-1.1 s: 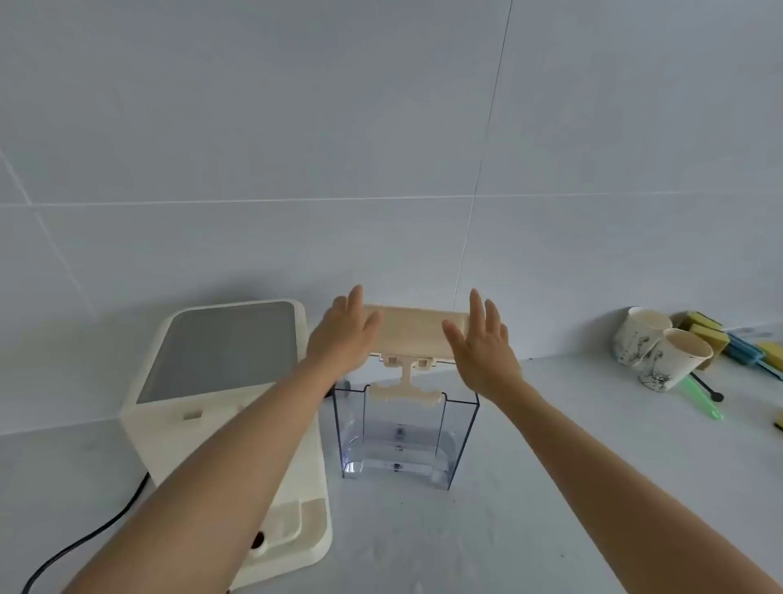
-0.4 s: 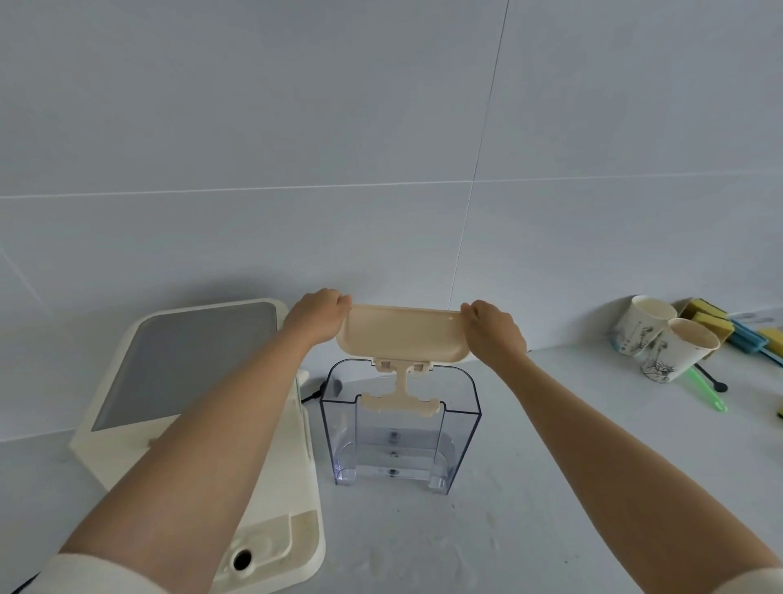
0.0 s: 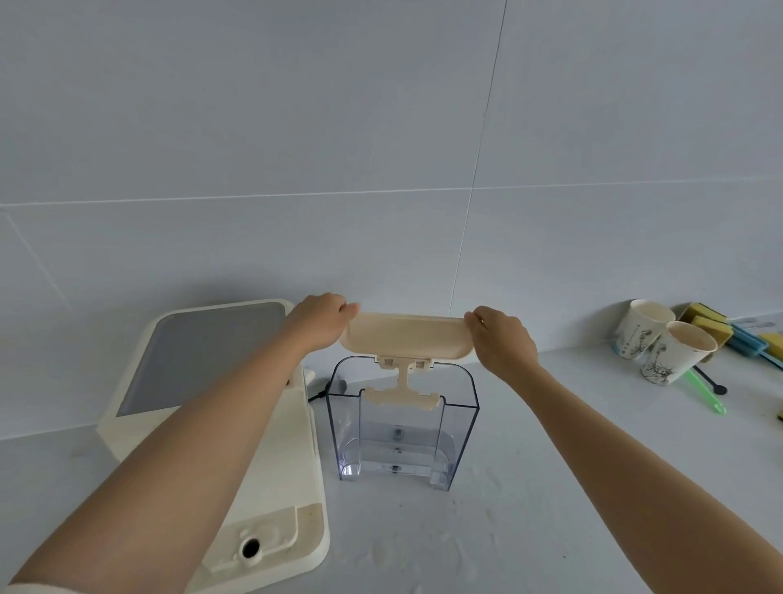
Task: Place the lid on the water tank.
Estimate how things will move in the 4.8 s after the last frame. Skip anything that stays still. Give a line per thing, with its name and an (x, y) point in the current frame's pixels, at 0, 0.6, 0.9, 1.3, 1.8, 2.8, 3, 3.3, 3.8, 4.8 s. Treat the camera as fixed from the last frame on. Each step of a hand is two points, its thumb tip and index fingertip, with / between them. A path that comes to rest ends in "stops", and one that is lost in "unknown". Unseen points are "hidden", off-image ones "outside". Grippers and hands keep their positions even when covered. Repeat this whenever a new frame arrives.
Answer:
beige water tank lid: (407, 336) (405, 373) (405, 378) (413, 381) (402, 380) (445, 410) (446, 409) (442, 410) (445, 410) (433, 410)
clear plastic water tank: (400, 429) (400, 429) (400, 429) (400, 429) (404, 435) (441, 472) (436, 479) (431, 480) (443, 477) (426, 468)
left hand: (353, 300)/(331, 321) (364, 380)/(333, 382) (355, 399)/(335, 378) (386, 388)/(366, 343) (390, 382)/(315, 377) (437, 372)/(413, 364) (451, 373)/(436, 356) (451, 374)/(417, 350) (499, 474)/(427, 408) (379, 450)/(362, 394)
right hand: (475, 314)/(485, 339) (468, 385)/(467, 381) (484, 406)/(471, 392) (461, 374)/(464, 352) (446, 357)/(447, 357) (464, 427)/(497, 437) (456, 434)/(485, 448) (466, 404)/(492, 428) (405, 362)/(402, 341) (471, 412)/(471, 383)

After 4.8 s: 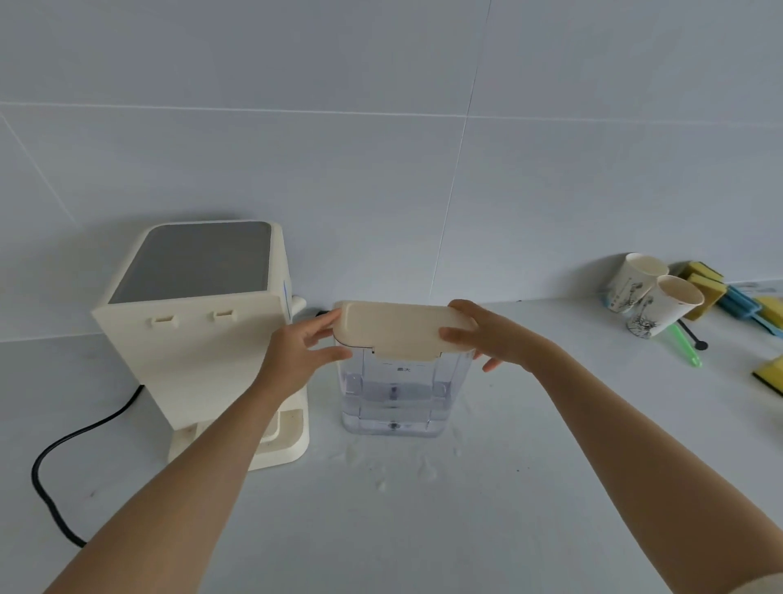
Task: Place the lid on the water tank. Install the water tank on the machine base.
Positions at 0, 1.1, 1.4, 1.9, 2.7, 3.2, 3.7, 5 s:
beige water tank lid: (404, 328) (408, 332) (391, 339) (286, 306) (181, 290) (196, 297) (207, 317) (205, 324)
clear plastic water tank: (400, 387) (400, 390) (386, 401) (295, 387) (197, 377) (204, 383) (211, 394) (212, 401)
left hand: (350, 357)/(339, 309) (375, 402)/(348, 365) (363, 419)/(337, 374) (263, 416)/(241, 366) (157, 403)/(131, 354) (163, 409)/(154, 357) (172, 424)/(163, 381) (173, 433)/(168, 381)
right hand: (437, 330)/(443, 308) (421, 416)/(448, 373) (411, 425)/(435, 378) (333, 414)/(358, 356) (230, 402)/(265, 340) (238, 402)/(269, 345) (241, 415)/(277, 358) (243, 421)/(272, 370)

